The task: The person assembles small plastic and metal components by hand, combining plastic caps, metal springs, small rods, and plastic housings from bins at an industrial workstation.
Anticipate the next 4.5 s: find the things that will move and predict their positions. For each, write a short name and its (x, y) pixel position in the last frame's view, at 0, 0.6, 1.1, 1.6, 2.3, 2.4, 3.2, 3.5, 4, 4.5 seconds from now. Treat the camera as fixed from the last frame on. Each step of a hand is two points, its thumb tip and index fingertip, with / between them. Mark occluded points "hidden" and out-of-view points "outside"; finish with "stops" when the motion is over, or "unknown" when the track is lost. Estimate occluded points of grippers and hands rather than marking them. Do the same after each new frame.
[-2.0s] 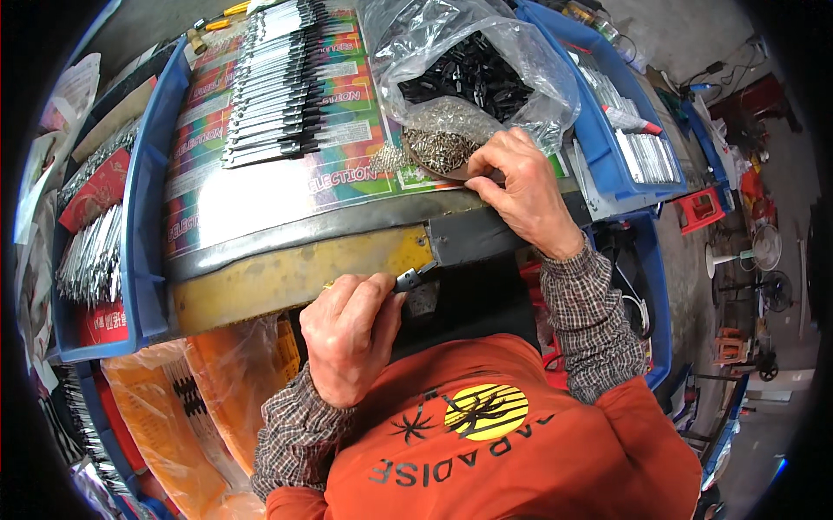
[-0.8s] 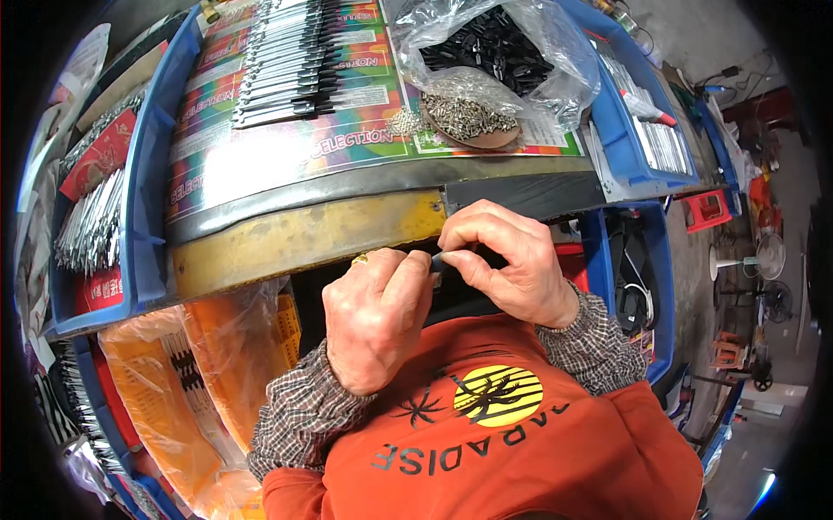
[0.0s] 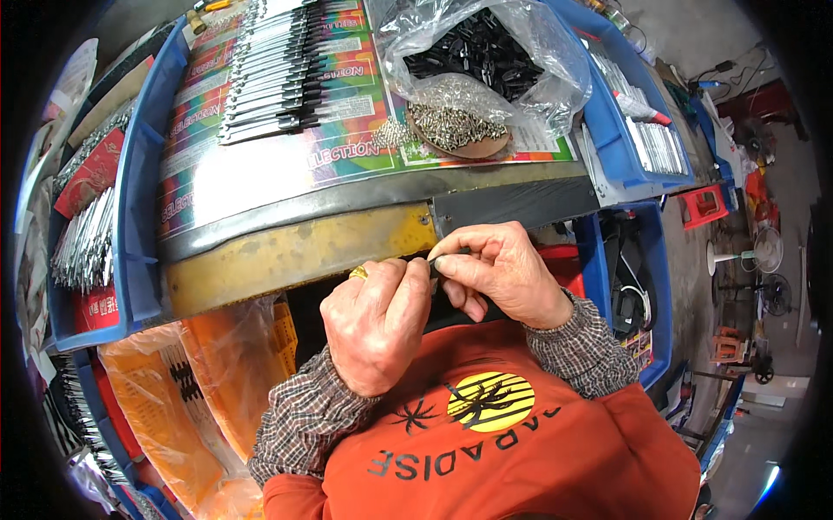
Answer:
metal compass with black plastic head: (435, 268) (435, 264) (434, 267) (430, 273) (427, 277) (426, 279) stops
left hand: (412, 285)/(421, 264) (415, 282)/(422, 262) (412, 286)/(418, 267) (415, 289)/(419, 268) (410, 294)/(413, 278) (409, 295)/(414, 278) (412, 298)/(415, 283) (412, 298)/(417, 282) (415, 298)/(423, 284) (409, 299)/(411, 284)

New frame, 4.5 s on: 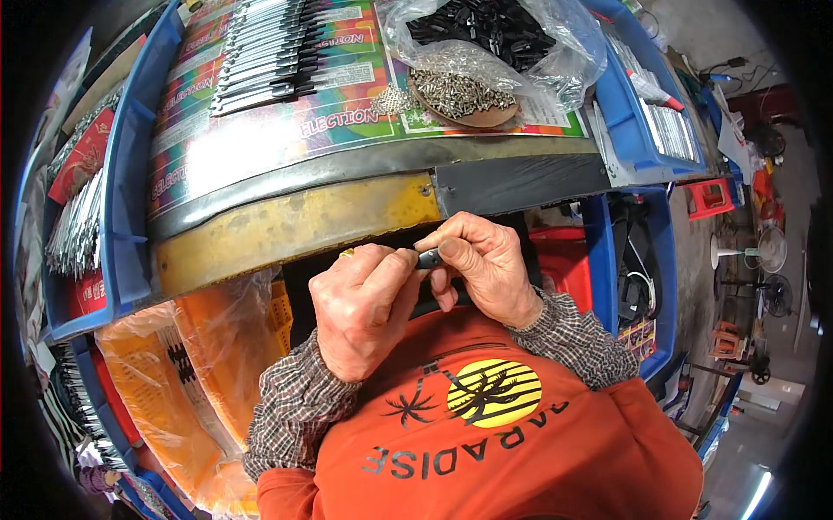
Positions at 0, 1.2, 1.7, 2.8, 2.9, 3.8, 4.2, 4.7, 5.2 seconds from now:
metal compass with black plastic head: (427, 259) (401, 227) (403, 229) (415, 255) (414, 255) (411, 243) (409, 242) (392, 214) (264, 51)
left hand: (408, 275)/(411, 259) (383, 251)/(381, 232) (388, 250)/(384, 234) (404, 271)/(399, 257) (404, 271)/(398, 257) (399, 261)/(396, 245) (402, 259)/(396, 245) (377, 236)/(372, 223) (258, 65)/(250, 49)
right hand: (442, 240)/(425, 253) (485, 139)/(495, 105) (484, 141)/(486, 119) (432, 254)/(435, 242) (429, 252)/(433, 241) (440, 257)/(429, 236) (437, 258)/(422, 234) (459, 213)/(454, 184) (453, 190)/(455, 165)

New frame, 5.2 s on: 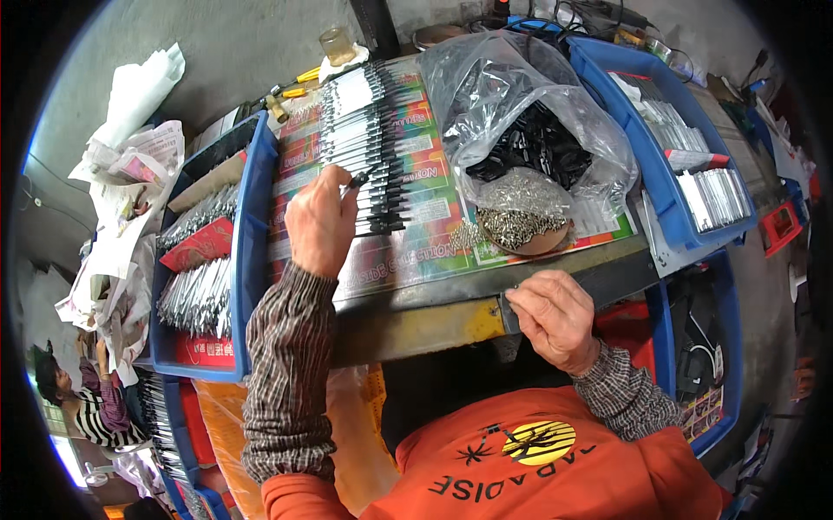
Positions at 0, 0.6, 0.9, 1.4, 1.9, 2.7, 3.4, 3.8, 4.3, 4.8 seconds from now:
metal compass with black plastic head: (354, 183) (351, 102) (352, 97) hidden hidden hidden hidden hidden hidden hidden
silver metal compass leg: hidden hidden hidden hidden hidden hidden (194, 252) (183, 257) (227, 266) (296, 279)
left hand: (351, 195)/(343, 183) (355, 121)/(359, 111) (357, 113)/(364, 104) (360, 120)/(369, 110) (330, 248)/(333, 242) (216, 268)/(214, 265) (187, 271)/(187, 257) (186, 271)/(180, 255) (237, 288)/(232, 270) (295, 300)/(295, 290)
right hand: (516, 305)/(514, 288) (519, 320)/(516, 303) (517, 321)/(513, 301) (520, 317)/(515, 300) (525, 299)/(521, 287) (531, 298)/(525, 290) (695, 202)/(695, 193) (682, 180)/(681, 163) (683, 186)/(682, 170) (694, 190)/(693, 177)

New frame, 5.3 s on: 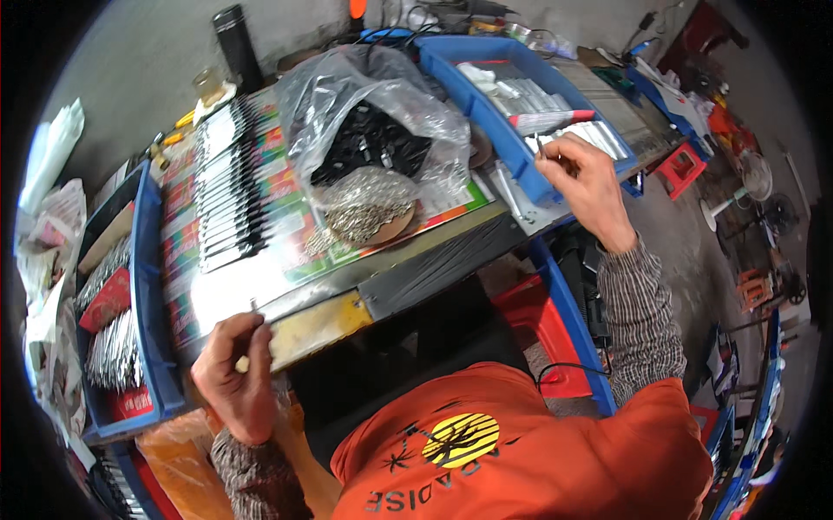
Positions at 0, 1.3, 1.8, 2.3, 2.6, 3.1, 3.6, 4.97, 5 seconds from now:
silver metal compass leg: (254, 311) (370, 325) (372, 323) (390, 352) (383, 318) (369, 313) (357, 311) (377, 340) (377, 341)
silver metal compass leg: (539, 147) (382, 326) (382, 324) (396, 354) (388, 321) (373, 316) (361, 314) (381, 343) (381, 344)
left hand: (259, 332)/(256, 325) (373, 337)/(380, 325) (373, 333)/(380, 324) (391, 358)/(396, 357) (391, 328)/(380, 313) (366, 328)/(361, 317) (353, 325)/(350, 313) (376, 352)/(370, 340) (376, 352)/(371, 341)
right hand: (541, 163)/(544, 158) (387, 346)/(363, 306) (388, 344)/(361, 302) (395, 346)/(388, 343) (390, 318)/(384, 304) (408, 192)/(410, 178) (405, 166)/(416, 159) (408, 303)/(393, 300) (409, 303)/(392, 300)

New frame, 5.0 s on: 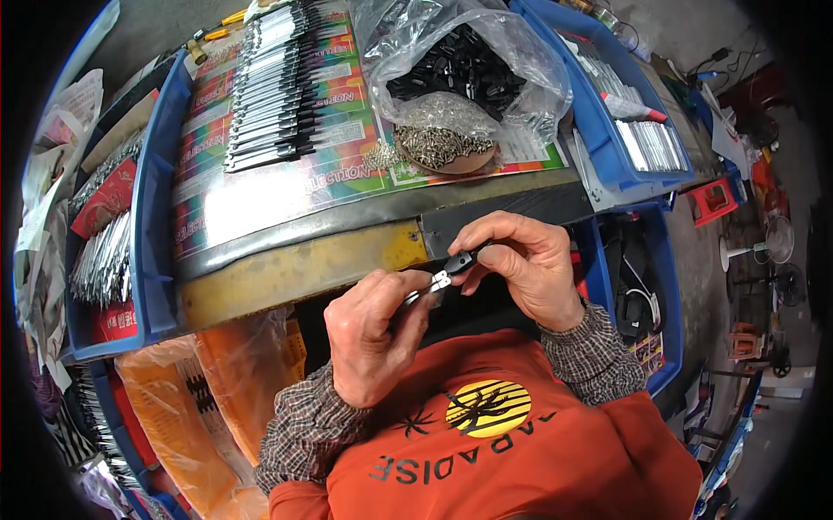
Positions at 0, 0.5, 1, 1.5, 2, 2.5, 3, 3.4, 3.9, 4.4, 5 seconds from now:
silver metal compass leg: (429, 285) (424, 301) (430, 315) hidden hidden hidden hidden hidden hidden hidden hidden
silver metal compass leg: (433, 289) (428, 304) (433, 317) hidden hidden hidden hidden hidden hidden hidden hidden
black plastic compass head cap: (459, 263) (450, 285) (448, 302) (447, 313) (446, 321) (445, 322) (442, 316) (446, 306) (418, 272) (409, 271) (410, 278)
left hand: (424, 298)/(423, 284) (429, 304)/(433, 292) (429, 320)/(431, 306) (428, 331)/(429, 314) (429, 334)/(430, 321) (427, 333)/(429, 319) (428, 327)/(427, 313) (428, 318)/(429, 303) (401, 286)/(399, 272) (391, 289)/(387, 272) (393, 295)/(391, 282)
right hand: (479, 249)/(461, 242) (468, 266)/(452, 266) (457, 308)/(443, 286) (445, 321)/(442, 305) (448, 326)/(443, 313) (448, 325)/(441, 315) (445, 319)/(439, 308) (451, 311)/(442, 296) (477, 188)/(479, 162) (476, 183)/(470, 154) (464, 181)/(462, 159)

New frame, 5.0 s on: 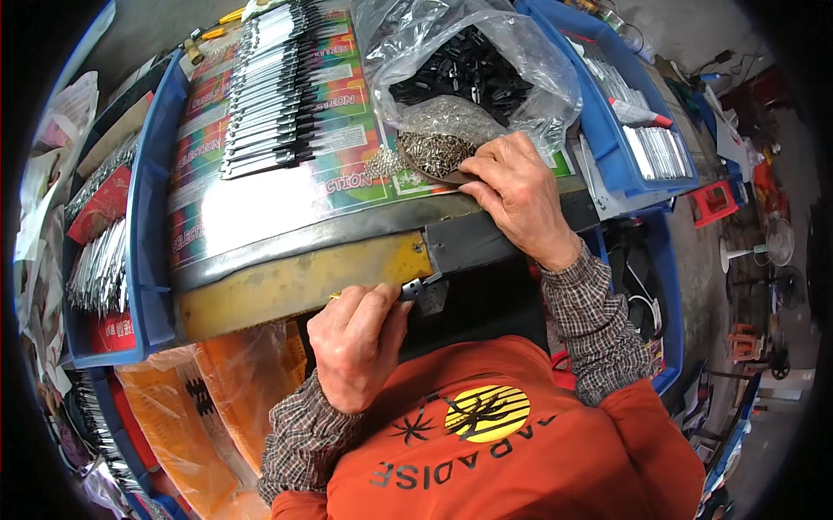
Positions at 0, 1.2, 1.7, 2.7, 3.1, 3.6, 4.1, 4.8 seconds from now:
black plastic compass head cap: (413, 289) (424, 304) (421, 303) (416, 283) (409, 280) (408, 280) (414, 285) (424, 302)
left hand: (395, 306)/(394, 294) (414, 318)/(412, 303) (413, 316)/(410, 301) (397, 303)/(396, 285) (391, 297)/(390, 281) (392, 302)/(389, 282) (399, 304)/(396, 284) (414, 314)/(411, 302)
right hand: (469, 188)/(467, 165) (432, 296)/(436, 287) (431, 298)/(432, 288) (472, 186)/(473, 165) (464, 188)/(466, 166) (452, 184)/(462, 173) (445, 237)/(452, 225) (436, 297)/(440, 284)

